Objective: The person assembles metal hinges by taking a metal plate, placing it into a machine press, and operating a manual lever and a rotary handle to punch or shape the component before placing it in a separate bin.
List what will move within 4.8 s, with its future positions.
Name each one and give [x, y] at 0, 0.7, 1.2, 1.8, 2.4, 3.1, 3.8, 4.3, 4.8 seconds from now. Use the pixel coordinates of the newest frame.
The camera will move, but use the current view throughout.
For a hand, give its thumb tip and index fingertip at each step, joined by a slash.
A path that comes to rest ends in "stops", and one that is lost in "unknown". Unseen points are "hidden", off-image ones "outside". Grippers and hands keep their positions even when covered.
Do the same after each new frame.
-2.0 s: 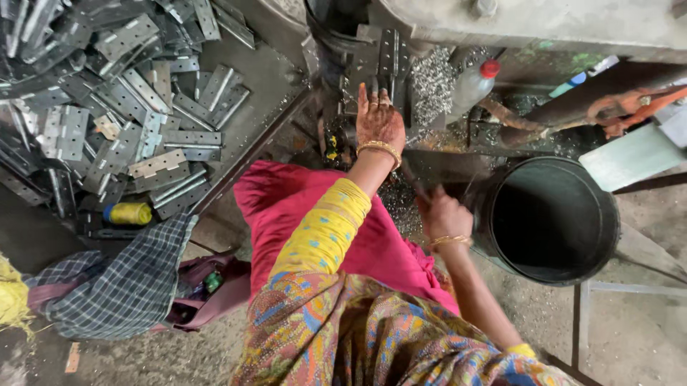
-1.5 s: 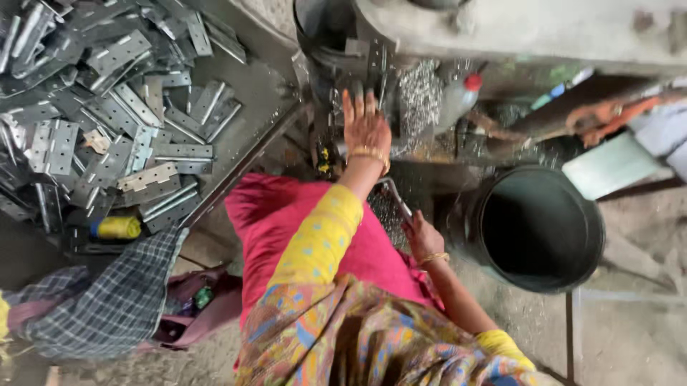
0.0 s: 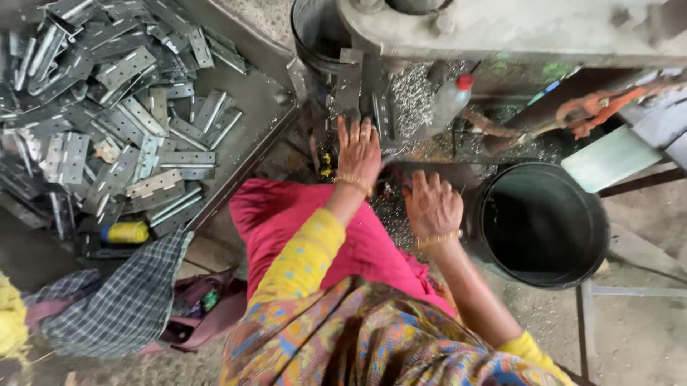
bent metal lever with red grip: [404, 180] [405, 171] [395, 203] [400, 199] [395, 202] [404, 206] [407, 193] stops
steel hinge: [377, 116] [376, 115] [372, 106] [378, 94] [371, 73] [392, 81] stops
steel hinge: [210, 109] [210, 109] [210, 109] [210, 109] [210, 109] [224, 129] [255, 95] [374, 110] [397, 115]
left hand: [385, 145]/[373, 131] [378, 143]/[373, 130] [373, 134]/[370, 129] [375, 121]/[371, 122] [378, 111]/[374, 93] [254, 126]/[225, 102] [259, 100]/[250, 82] [384, 134]/[380, 118] [383, 136]/[375, 131]
right hand: [407, 193]/[421, 181] [411, 190]/[424, 175] [401, 223]/[413, 217] [408, 216]/[423, 214] [399, 218]/[411, 215] [408, 233]/[421, 231] [411, 216]/[425, 209] [417, 217]/[429, 207] [417, 210]/[430, 206]

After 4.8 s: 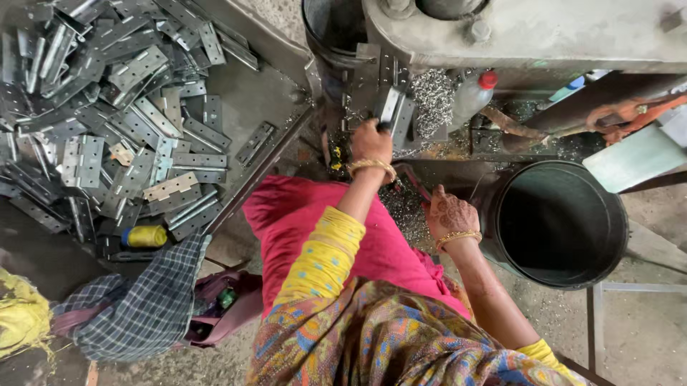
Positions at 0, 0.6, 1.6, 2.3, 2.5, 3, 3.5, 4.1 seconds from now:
bent metal lever with red grip: [418, 186] [408, 188] [414, 188] [420, 158] [421, 161] [415, 177] [411, 194] [417, 195]
steel hinge: [395, 110] [379, 89] [383, 76] [395, 122] [409, 88] [380, 100] [385, 87] [391, 94]
left hand: [387, 128]/[379, 123] [386, 122]/[381, 117] [384, 111]/[382, 97] [391, 140]/[394, 134] [415, 111]/[412, 102] [385, 148]/[380, 135] [390, 119]/[384, 114] [394, 125]/[389, 117]
right hand: [426, 203]/[439, 198] [414, 210]/[428, 201] [430, 214]/[442, 209] [433, 161]/[439, 150] [434, 162]/[438, 149] [430, 195]/[440, 179] [422, 211]/[440, 206] [417, 209]/[429, 209]

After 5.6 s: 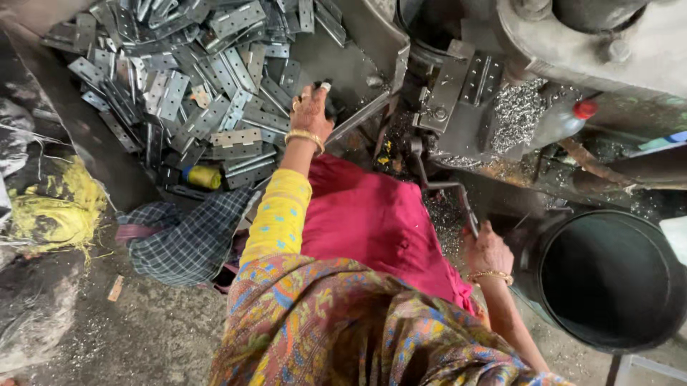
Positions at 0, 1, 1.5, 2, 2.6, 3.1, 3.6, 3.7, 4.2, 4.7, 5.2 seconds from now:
bent metal lever with red grip: [465, 204] [524, 180] [497, 165] [473, 194] [473, 203] [469, 199] [473, 199] [470, 186] [473, 192] [465, 197] [467, 201]
steel hinge: [325, 105] [415, 136] [474, 99] [476, 82] [483, 79] [479, 83] [478, 78] [479, 73] [478, 81] [480, 71] [487, 64]
left hand: [330, 117]/[321, 84] [400, 146]/[400, 127] [469, 109]/[468, 96] [463, 115]/[461, 103] [462, 120]/[461, 109] [469, 118]/[466, 114] [468, 106]/[468, 88] [466, 115]/[466, 98] [461, 116]/[462, 99] [464, 109]/[468, 85] [473, 113]/[473, 95]
right hand: [465, 231]/[479, 232] [407, 168]/[423, 139] [495, 175]/[519, 155] [465, 211]/[480, 215] [474, 225]/[489, 229] [467, 220]/[478, 220] [467, 215]/[482, 224] [468, 205]/[479, 215] [470, 212]/[484, 216] [458, 214]/[472, 214] [458, 216]/[473, 218]

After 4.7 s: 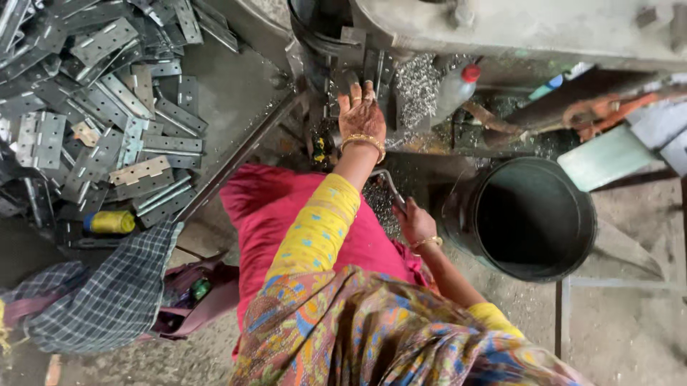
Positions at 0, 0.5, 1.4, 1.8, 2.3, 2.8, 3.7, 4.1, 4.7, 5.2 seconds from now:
bent metal lever with red grip: [393, 191] [395, 194] [408, 164] [403, 161] [432, 170] [432, 170] [403, 189] [402, 191] [405, 178] [397, 193]
steel hinge: [375, 73] [379, 65] [377, 86] [370, 117] [363, 144] [378, 127] [382, 92] [384, 84] [388, 57] [385, 68]
left hand: [374, 108]/[372, 85] [383, 111]/[380, 94] [388, 91]/[381, 88] [377, 135]/[376, 130] [360, 147]/[362, 132] [363, 148]/[363, 136] [377, 128]/[375, 121] [379, 117]/[376, 108] [382, 107]/[377, 97] [298, 125]/[292, 111]
right hand: [394, 207]/[407, 203] [394, 209]/[408, 207] [404, 174]/[418, 163] [401, 177]/[421, 166] [367, 179]/[391, 152] [389, 124]/[396, 115] [401, 210]/[412, 209] [402, 211]/[412, 209] [408, 204]/[426, 207] [409, 222]/[422, 215]

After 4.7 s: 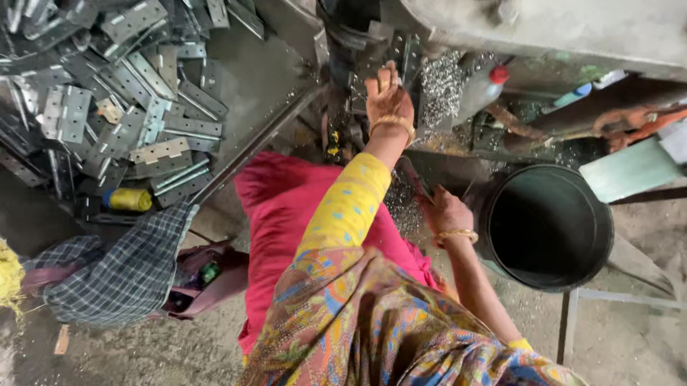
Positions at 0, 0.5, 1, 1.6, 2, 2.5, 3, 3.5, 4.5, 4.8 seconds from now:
bent metal lever with red grip: [415, 180] [406, 195] [403, 198] [409, 192] [403, 191] [403, 189] [420, 182] [411, 187] [412, 184] [406, 194]
steel hinge: [211, 75] [211, 75] [211, 75] [218, 97] [246, 114] [274, 89] [392, 106] [394, 75] [398, 64] [398, 60]
steel hinge: [203, 102] [203, 102] [267, 104] stops
left hand: [394, 107]/[390, 98] [309, 122]/[304, 108] [268, 104]/[265, 89] [223, 101]/[216, 93] [246, 120]/[224, 111] [273, 103]/[247, 88] [395, 138]/[390, 131] [390, 117]/[386, 111] [390, 96]/[391, 73] [392, 94]/[391, 81]
right hand: [415, 206]/[432, 210] [416, 224]/[428, 218] [408, 220]/[421, 219] [418, 220]/[429, 212] [410, 220]/[421, 214] [405, 216]/[416, 203] [421, 200]/[434, 188] [419, 212]/[433, 209] [409, 212]/[424, 207] [413, 213]/[423, 209]

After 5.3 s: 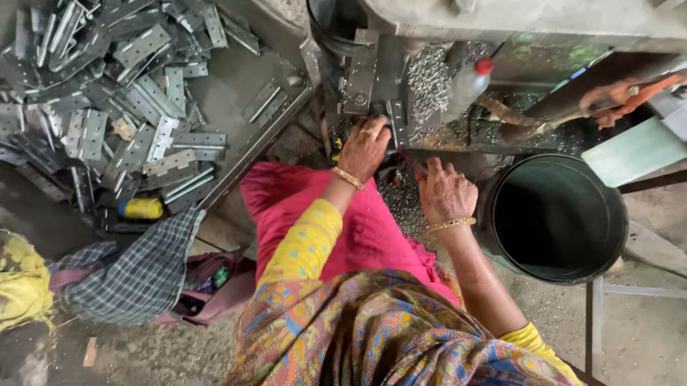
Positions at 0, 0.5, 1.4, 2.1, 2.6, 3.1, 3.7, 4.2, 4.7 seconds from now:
bent metal lever with red grip: [412, 165] [414, 169] [413, 194] [409, 198] [413, 200] [414, 195] stops
steel hinge: [394, 122] [389, 111] [389, 84] [387, 67] [391, 73] [391, 73] [391, 73] hidden hidden
steel hinge: [265, 104] [265, 104] [265, 104] [265, 104] [265, 104] [257, 117] [380, 104] [388, 95] [389, 86]
left hand: [386, 138]/[387, 129] [387, 140]/[382, 129] [389, 116]/[387, 113] [386, 109]/[381, 90] [379, 100]/[373, 84] [272, 129]/[244, 93] [383, 115]/[381, 103] [399, 122]/[393, 107] [389, 114]/[384, 95]
right hand: [418, 179]/[431, 167] [422, 185]/[435, 167] [419, 217]/[430, 210] [416, 216]/[429, 213] [417, 222]/[430, 218] [428, 224]/[440, 215] [422, 221]/[432, 213] stops

